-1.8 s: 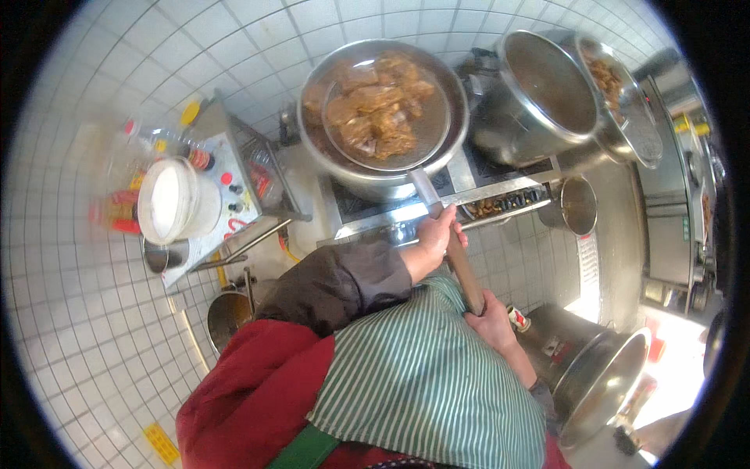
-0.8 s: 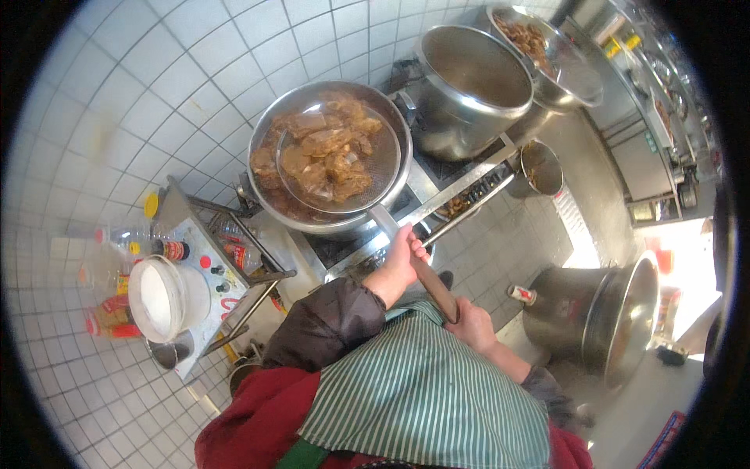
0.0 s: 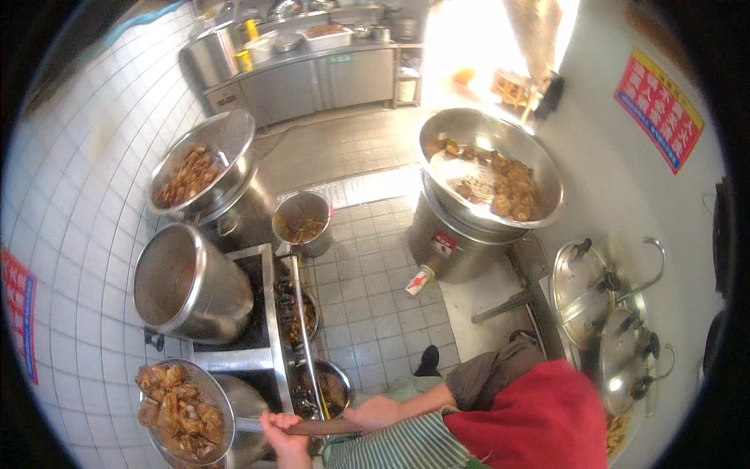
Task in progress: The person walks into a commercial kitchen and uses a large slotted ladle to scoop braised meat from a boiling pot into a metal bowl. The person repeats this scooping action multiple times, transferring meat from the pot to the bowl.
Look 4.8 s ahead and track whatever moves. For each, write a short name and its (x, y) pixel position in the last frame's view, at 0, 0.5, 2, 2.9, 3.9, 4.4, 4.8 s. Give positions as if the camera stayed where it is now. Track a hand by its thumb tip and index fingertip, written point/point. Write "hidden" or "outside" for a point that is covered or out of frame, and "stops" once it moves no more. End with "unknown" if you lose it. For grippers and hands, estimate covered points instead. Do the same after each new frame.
large mesh skimmer with wooden handle: (223, 422) (385, 240) (402, 202) (225, 412) (179, 393) (184, 403) (187, 394)
heap of braised meat pieces: (180, 410) (359, 205) (514, 178) hidden hidden hidden hidden
left hand: (260, 410)/(271, 423) (418, 269)/(417, 287) (434, 241)/(438, 256) (271, 383)/(282, 387) outside outside outside
right hand: (355, 426)/(358, 419) (482, 344)/(488, 333) (485, 321)/(489, 309) (368, 361)/(363, 355) (43, 370)/(45, 365) (69, 379)/(72, 375) (50, 337)/(59, 337)

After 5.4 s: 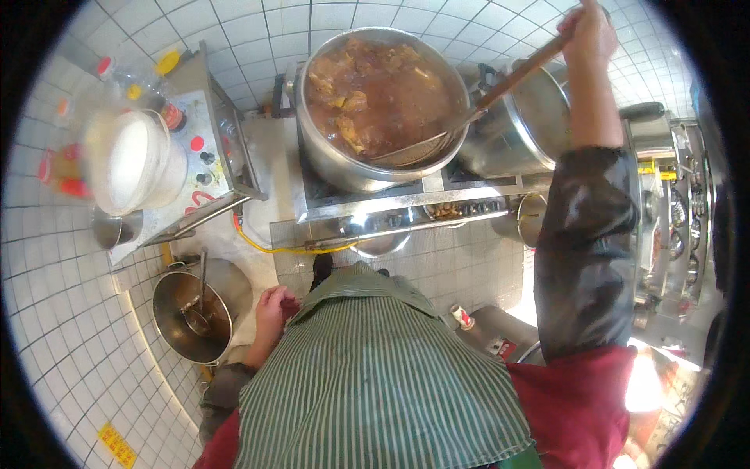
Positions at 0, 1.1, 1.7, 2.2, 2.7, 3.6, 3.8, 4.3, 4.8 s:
large mesh skimmer with wooden handle: (436, 143) (487, 197) (449, 169) (419, 149) (414, 144) (405, 140) (395, 130) (401, 133) (406, 122)
left hand: (280, 289)/(284, 289) (344, 303)/(346, 301) (486, 176)/(496, 195) (484, 203)/(492, 216) (470, 197)/(478, 210) (434, 184)/(437, 195) (411, 174)/(412, 186) (409, 185)/(408, 198) (415, 172)/(415, 185)
right hand: outside/(580, 5) (565, 236)/(565, 238) (545, 233)/(556, 231) (530, 277)/(524, 256) (518, 293)/(506, 260) (474, 280)/(464, 249) (424, 262)/(420, 250) (419, 269)/(414, 258) (421, 253)/(419, 243)

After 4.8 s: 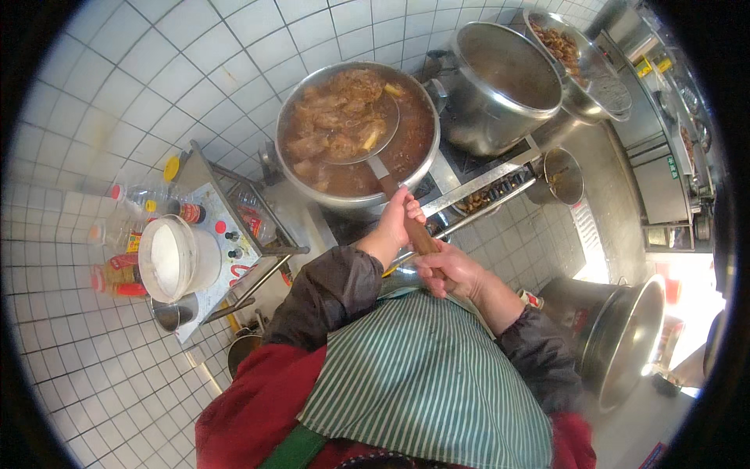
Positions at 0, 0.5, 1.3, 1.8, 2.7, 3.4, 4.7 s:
large mesh skimmer with wooden handle: (368, 148) (373, 159) (385, 170) (386, 171) (384, 173) (384, 172) (399, 177)
heap of braised meat pieces: (340, 115) (338, 124) (340, 131) (338, 126) (344, 128) (343, 127) (324, 125)
left hand: (404, 186)/(408, 198) (423, 203)/(424, 218) (433, 212)/(438, 224) (435, 212)/(438, 226) (436, 214)/(439, 226) (436, 215)/(440, 226) (425, 211)/(428, 222)
right hand: (420, 262)/(419, 253) (451, 285)/(440, 269) (477, 316)/(463, 297) (471, 316)/(459, 295) stops

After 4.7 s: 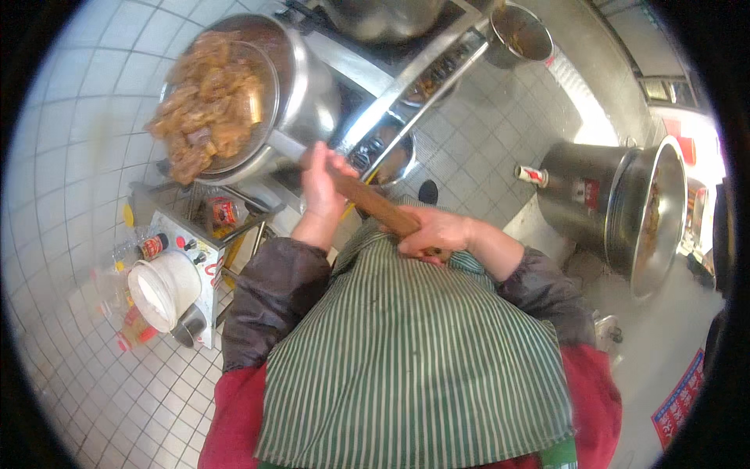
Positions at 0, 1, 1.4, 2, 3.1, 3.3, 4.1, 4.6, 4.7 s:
large mesh skimmer with wooden handle: (258, 131) (260, 125) (255, 126) (258, 124) (237, 124) (226, 126) (307, 102) (556, 234) (599, 228)
heap of braised meat pieces: (209, 106) (208, 104) (223, 93) (231, 89) (192, 103) (172, 105) (233, 72) (388, 29) (479, 37)
left hand: (318, 144)/(329, 153) (327, 145)/(338, 157) (330, 143)/(342, 151) (330, 134)/(344, 147) (290, 133)/(292, 153) (277, 131)/(278, 153) (328, 115)/(323, 136) (513, 193)/(498, 224) (554, 205)/(540, 230)
right hand: (404, 251)/(388, 230) (405, 245)/(393, 230) (400, 250)/(392, 232) (413, 231)/(419, 205) (396, 254)/(408, 234) (389, 255)/(402, 234) (428, 236)/(434, 222) (530, 337)/(533, 326) (544, 345)/(549, 333)

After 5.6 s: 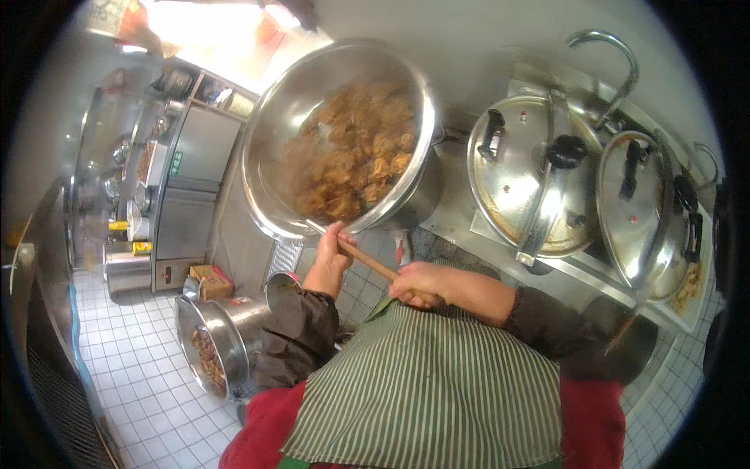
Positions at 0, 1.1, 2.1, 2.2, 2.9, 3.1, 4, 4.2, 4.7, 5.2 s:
large mesh skimmer with wooden handle: (305, 216) (287, 377) (289, 462) (280, 456) (260, 394) (258, 388) (264, 390) (267, 393) (277, 355) (293, 393)
left hand: (337, 222)/(338, 229) (323, 358)/(334, 359) (317, 446)/(327, 446) (310, 440)/(319, 441) (294, 387)/(302, 388) (292, 381)/(299, 382) (299, 382)/(305, 382) (301, 385)/(307, 384) (304, 337)/(309, 337) (314, 372)/(318, 371)
right hand: (389, 294)/(396, 296) (422, 360)/(418, 345) (405, 342)/(410, 335) (398, 316)/(402, 309) (360, 174)/(364, 169) (362, 175)/(367, 168) (363, 171)/(366, 163) (364, 165)/(366, 158) (301, 239)/(302, 238) (290, 373)/(288, 363)

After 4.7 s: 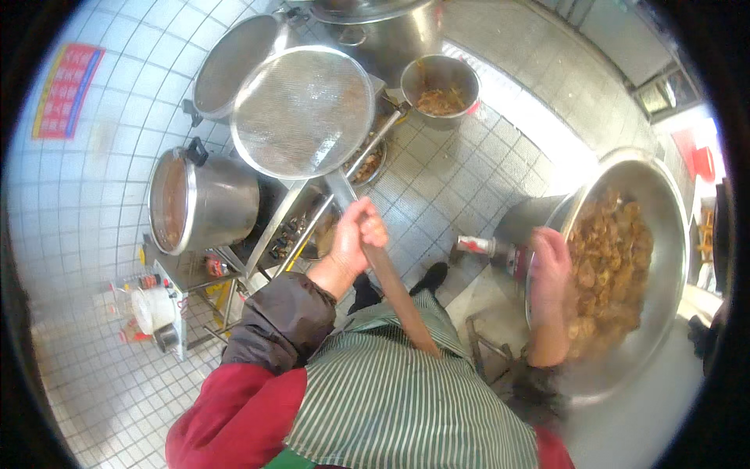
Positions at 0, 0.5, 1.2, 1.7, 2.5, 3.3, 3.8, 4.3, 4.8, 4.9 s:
large mesh skimmer with wooden handle: (320, 145) (254, 177) (167, 240) (182, 245) (169, 211) (158, 226) (154, 241) (132, 254) (140, 231) (147, 224)
small meat scrap: hidden (250, 150) (160, 244) (181, 245) (125, 292) hidden hidden hidden hidden hidden
left hand: (364, 199)/(367, 214) (304, 221)/(307, 234) (203, 249)/(227, 250) (175, 247)/(175, 247) (126, 300)/(123, 285) (134, 307)/(127, 286) (176, 249)/(167, 240) (140, 234)/(126, 228) (192, 308)/(186, 299) (196, 316)/(190, 308)
right hand: (539, 240)/(537, 234) (290, 179)/(307, 159) (223, 289)/(233, 284) (246, 268)/(254, 265) (212, 275)/(223, 267) (176, 257)/(187, 255) (144, 245)/(165, 245) (88, 229)/(90, 223) (58, 196)/(64, 187) (62, 191)/(68, 182)

